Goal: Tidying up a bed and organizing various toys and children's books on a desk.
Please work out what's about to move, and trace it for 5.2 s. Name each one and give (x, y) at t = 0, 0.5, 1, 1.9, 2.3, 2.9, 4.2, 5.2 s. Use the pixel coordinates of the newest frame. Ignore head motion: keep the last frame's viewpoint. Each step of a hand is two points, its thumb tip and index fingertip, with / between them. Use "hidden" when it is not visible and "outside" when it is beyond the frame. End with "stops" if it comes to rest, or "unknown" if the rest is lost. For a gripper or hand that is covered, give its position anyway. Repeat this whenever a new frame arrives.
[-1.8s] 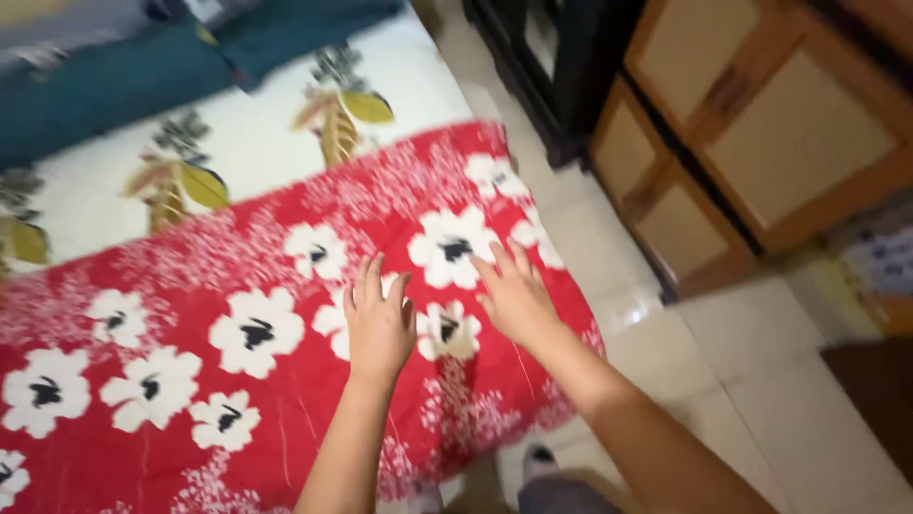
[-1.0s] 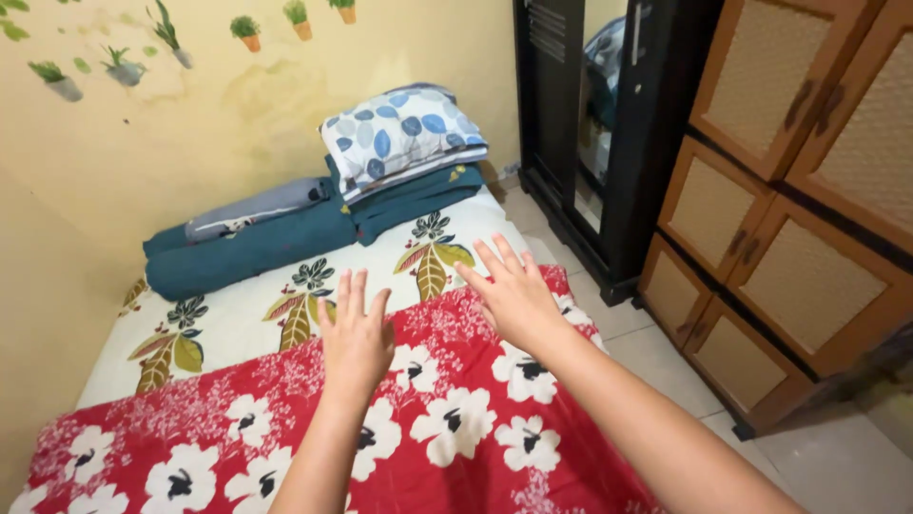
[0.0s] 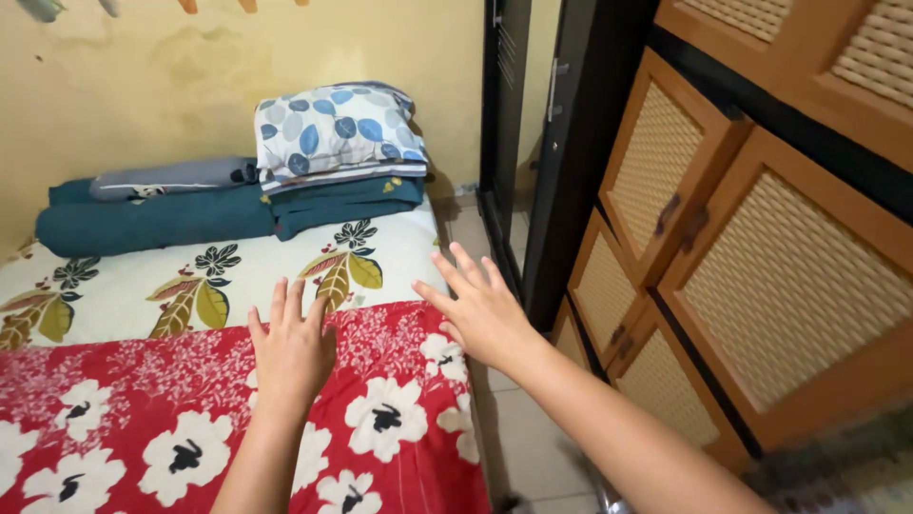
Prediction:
red floral blanket: (242, 421) (242, 421) (242, 421) (335, 448) (338, 465) (354, 455) outside outside
left hand: (331, 331)/(321, 294) (357, 268)/(346, 245) (379, 317)/(377, 305) (436, 370)/(423, 368) (446, 404)/(444, 404) (456, 401)/(455, 390) (404, 399)/(390, 380) (304, 259)/(270, 230)
right hand: (444, 331)/(416, 283) (438, 241)/(411, 214) (435, 291)/(422, 287) (462, 348)/(438, 351) (458, 352)/(439, 356) (459, 345)/(460, 344) (409, 354)/(382, 341) (330, 241)/(306, 202)

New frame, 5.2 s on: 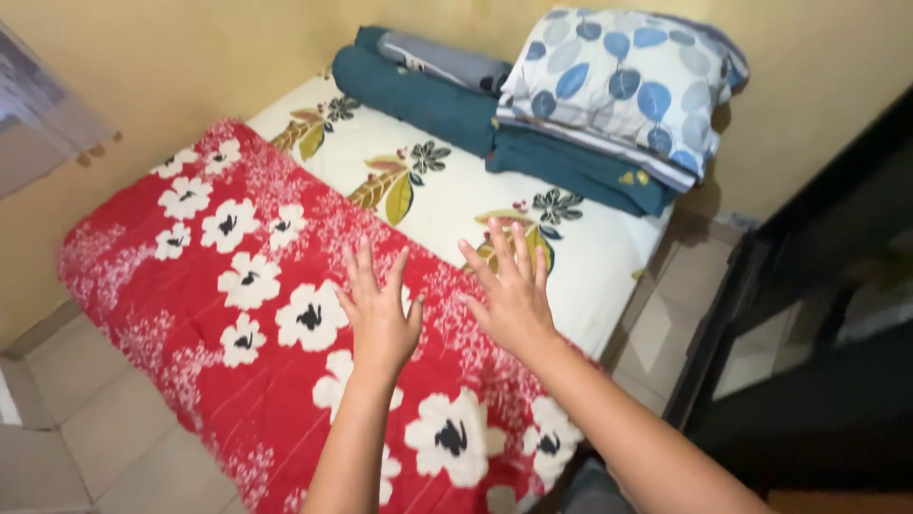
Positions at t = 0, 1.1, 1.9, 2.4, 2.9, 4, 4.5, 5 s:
left hand: (422, 301)/(404, 250) (498, 145)/(490, 103) (627, 55)/(624, 29) (645, 69)/(648, 49) (641, 99)/(639, 80) (641, 88)/(642, 81) (653, 70)/(657, 49) (647, 73)/(653, 46)
right hand: (463, 300)/(461, 242) (569, 122)/(571, 76) (666, 61)/(667, 32) (677, 73)/(708, 53) (682, 90)/(725, 72) (679, 59)/(686, 43) (690, 30)/(701, 28) (695, 38)/(713, 31)

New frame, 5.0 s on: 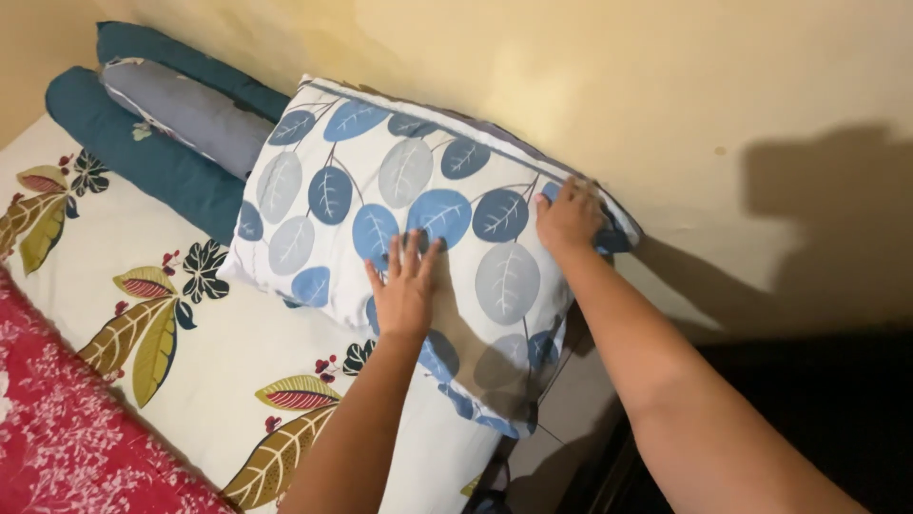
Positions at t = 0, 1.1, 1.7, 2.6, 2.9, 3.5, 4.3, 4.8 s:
left hand: (431, 290)/(440, 244) outside outside unknown
right hand: (533, 197)/(569, 175) outside outside unknown

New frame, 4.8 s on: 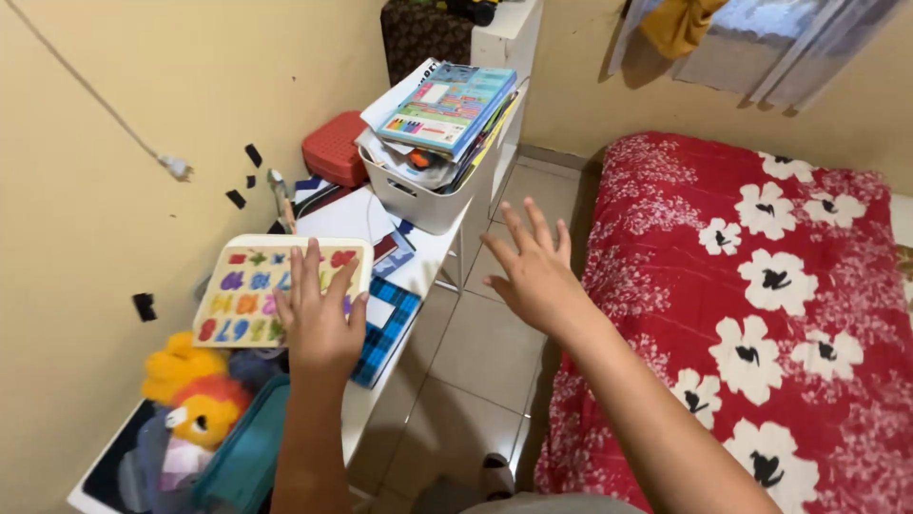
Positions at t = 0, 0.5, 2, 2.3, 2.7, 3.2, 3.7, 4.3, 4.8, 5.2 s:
light blue marker box: (448, 107) (448, 107) (437, 46) (431, 30) (379, 42) (288, 247) (264, 303) (278, 307) stops
white calendar sheet: (395, 100) (395, 100) (395, 100) (395, 100) (395, 100) (395, 100) (395, 100) (395, 100) (457, 184) (453, 166)
left hand: (364, 301)/(354, 267) (391, 174)/(381, 147) (411, 91)/(401, 65) (398, 117)/(376, 75) (350, 169)/(325, 124) (252, 315)/(273, 311) (265, 355)/(263, 363) (297, 330)/(254, 347) (374, 181)/(353, 205) (373, 164)/(360, 165)
right hand: (488, 284)/(484, 236) (503, 157)/(498, 120) (450, 47)/(438, 36) (434, 35)/(426, 26) (384, 48)/(373, 36) (315, 219)/(297, 220) (292, 280)/(284, 262) (306, 278)/(292, 268) (395, 131)/(391, 132) (407, 127)/(395, 124)

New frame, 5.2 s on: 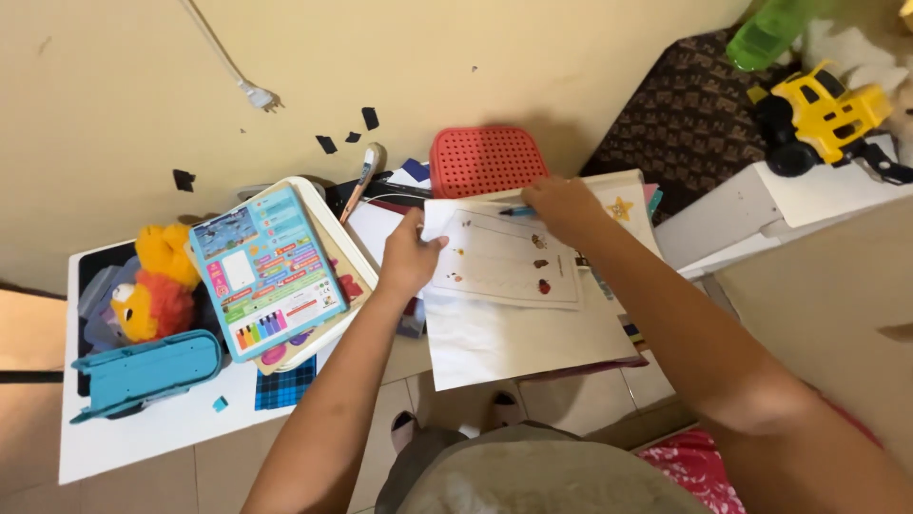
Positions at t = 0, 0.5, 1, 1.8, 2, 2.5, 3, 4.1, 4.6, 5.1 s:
small worksheet with insect pictures: (502, 257) (427, 204) (376, 201) (498, 206) (524, 222) (523, 242) stops
white calendar sheet: (521, 321) (451, 274) (391, 272) (617, 186) (664, 144) (473, 180) (324, 218) (378, 261) (523, 333) (490, 352)
blue pen: (519, 211) hidden hidden hidden hidden hidden hidden hidden hidden (566, 226)
left hand: (444, 237)/(432, 225) (359, 198)/(352, 172) (316, 195)/(305, 168) (452, 190)/(437, 162) (481, 213)/(466, 169) (450, 201)/(465, 114) (290, 230)/(317, 151) (354, 261)/(372, 188) (499, 274)/(561, 283) (480, 297)/(495, 273)
right hand: (538, 217)/(529, 202) (572, 226)/(570, 221) (476, 185)/(473, 154) (696, 171)/(697, 154) (777, 158)/(779, 132) (531, 206)/(506, 186) (388, 175)/(364, 177) (370, 267)/(401, 210) (524, 331)/(566, 299) (438, 451)/(500, 328)

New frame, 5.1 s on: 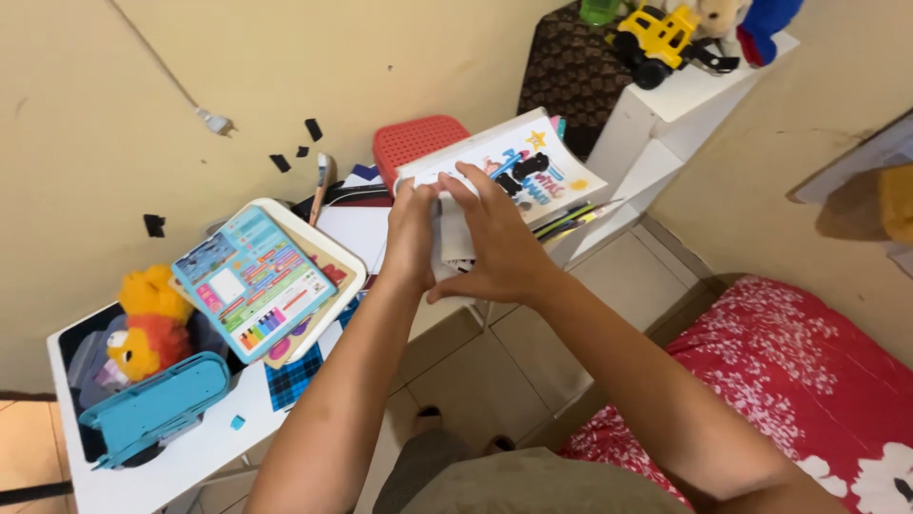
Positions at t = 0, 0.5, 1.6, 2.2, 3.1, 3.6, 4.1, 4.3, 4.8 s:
white calendar sheet: (449, 228) (385, 233) (339, 220) stops
orange and black toy gun: (514, 177) (514, 177) (514, 177) (514, 177) (514, 177) (470, 205) (458, 204) (452, 204) (461, 182)
left hand: (429, 189)/(438, 181) (366, 189)/(379, 206) (267, 263)/(258, 253) (443, 171)/(446, 150) (587, 157)/(592, 147) (475, 227)/(458, 181) (463, 210)/(449, 176) (441, 188)/(436, 170) (324, 239)/(317, 224)
right hand: (430, 302)/(444, 181) (387, 249)/(363, 179) (321, 243)/(325, 188) (492, 161)/(503, 133) (657, 180)/(657, 154) (526, 199)/(513, 160) (496, 214)/(484, 178) (495, 207)/(485, 175) (368, 208)/(346, 180)

